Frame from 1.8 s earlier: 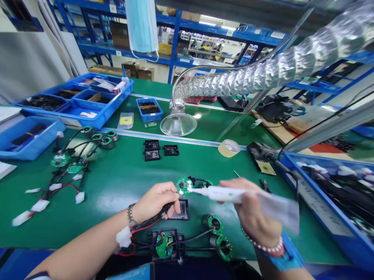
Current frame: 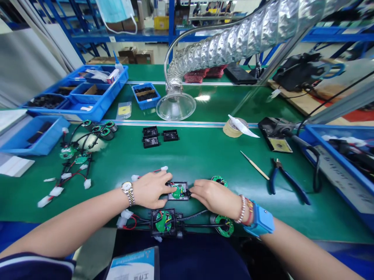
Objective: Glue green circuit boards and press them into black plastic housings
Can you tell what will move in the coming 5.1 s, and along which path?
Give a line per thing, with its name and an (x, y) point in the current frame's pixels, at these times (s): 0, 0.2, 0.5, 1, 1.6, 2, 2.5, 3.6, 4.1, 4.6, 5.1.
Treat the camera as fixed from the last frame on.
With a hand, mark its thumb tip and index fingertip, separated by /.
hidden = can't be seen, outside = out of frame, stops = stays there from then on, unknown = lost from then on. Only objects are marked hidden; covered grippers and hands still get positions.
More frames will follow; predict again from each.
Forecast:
green circuit board with cable and coil: (179, 191) (179, 191) (176, 185) (176, 185) (176, 185) (176, 185) (176, 185) (175, 185) stops
black plastic housing: (178, 192) (178, 192) (176, 186) (175, 186) (175, 186) (175, 185) (176, 186) (175, 186) stops
left hand: (167, 198)/(176, 189) (169, 200)/(174, 188) (169, 195)/(173, 184) (169, 195)/(172, 184) (169, 195)/(172, 185) (169, 195)/(172, 185) (168, 195)/(172, 185) (168, 194)/(172, 185) (158, 178)/(160, 176) (159, 179)/(156, 182) (161, 179)/(159, 184)
right hand: (191, 193)/(192, 196) (193, 190)/(193, 194) (188, 188)/(188, 186) (187, 186)/(188, 188) (186, 186)/(190, 190) (188, 186)/(186, 186) (188, 182)/(189, 186) (183, 191)/(180, 186) (179, 191)/(176, 191) stops

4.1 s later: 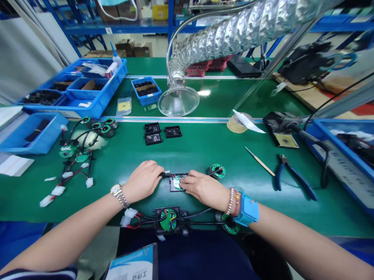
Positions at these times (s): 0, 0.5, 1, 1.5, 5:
left hand: (161, 176)/(164, 174) (163, 178)/(159, 180) (165, 177)/(162, 182) (167, 182)/(166, 185) outside
right hand: (184, 189)/(180, 189) (186, 190)/(179, 189) (186, 190)/(179, 189) (183, 188)/(173, 182) unknown

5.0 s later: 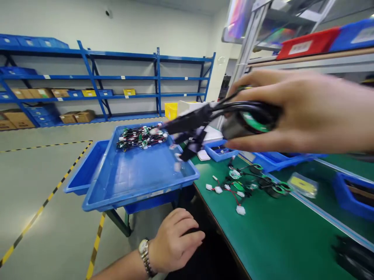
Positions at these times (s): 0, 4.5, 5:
green circuit board with cable and coil: hidden (238, 176) (238, 193)
left hand: (199, 240)/(205, 236) (288, 205)/(301, 196) (281, 222)/(300, 213)

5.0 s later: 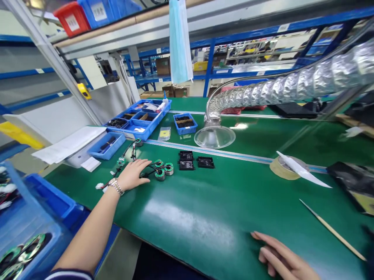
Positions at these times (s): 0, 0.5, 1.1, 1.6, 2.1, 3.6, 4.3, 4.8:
green circuit board with cable and coil: (130, 176) (137, 196) (187, 226) (177, 215) (148, 171) (195, 258) (186, 234) (192, 245)
green circuit board with cable and coil: hidden (136, 192) (155, 193) (152, 193) (146, 194) (150, 181) stops
green circuit board with cable and coil: hidden (123, 175) (133, 180) stops
left hand: (150, 177)/(155, 161) (157, 177)/(155, 178) (196, 210)/(186, 193) (183, 210)/(177, 195) (154, 187)/(168, 177) (194, 234)/(196, 219) (205, 233)/(206, 227) (195, 255)/(199, 224)

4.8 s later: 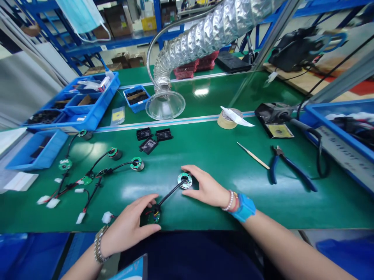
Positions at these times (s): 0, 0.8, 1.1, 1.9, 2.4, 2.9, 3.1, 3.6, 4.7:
green circuit board with cable and coil: (154, 215) (154, 222) (158, 223) (154, 228) (156, 217) (184, 218) stops
black plastic housing: (148, 145) (148, 145) (148, 145) (148, 145) (148, 145) (148, 145) (148, 145) (151, 145) (178, 188)
black plastic housing: (144, 134) (144, 134) (144, 134) (144, 134) (144, 134) (144, 134) (144, 134) (145, 134) (175, 168)
black plastic housing: (164, 135) (164, 135) (164, 135) (164, 135) (164, 135) (164, 135) (164, 135) (164, 135) (174, 146)
left hand: (157, 222)/(159, 195) (163, 222)/(170, 208) (175, 224)/(175, 190) (180, 206)/(184, 185) (154, 228)/(155, 208) (111, 189)/(111, 182) (140, 174)/(142, 164) (145, 143)/(147, 135) (175, 152)/(178, 149)
right hand: (183, 190)/(180, 169) (187, 197)/(180, 184) (195, 196)/(189, 181) (190, 199)/(185, 184) (194, 193)/(190, 180) (224, 195)/(217, 177) (219, 198)/(209, 177) (215, 193)/(209, 182) (216, 192)/(210, 182)

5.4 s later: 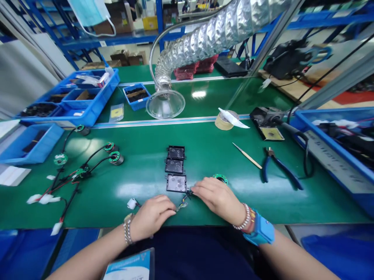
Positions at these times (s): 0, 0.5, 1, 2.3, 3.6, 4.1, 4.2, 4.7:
white glue tube: (233, 119) (233, 119) (233, 119) (249, 115) (217, 187) (218, 194) (219, 196) (217, 202)
green circuit board with cable and coil: (180, 205) (176, 180) (177, 181) (177, 177) (179, 180) stops
left hand: (174, 205)/(174, 210) (170, 179)/(166, 185) (171, 186)/(168, 189) (170, 183)/(168, 189) (168, 186)/(171, 192) stops
right hand: (197, 191)/(191, 192) (189, 177)/(188, 179) (188, 176)/(187, 178) (261, 116)/(248, 115) (208, 181)/(196, 173) (207, 187)/(195, 179) (209, 189)/(196, 179) (208, 196)/(193, 181)

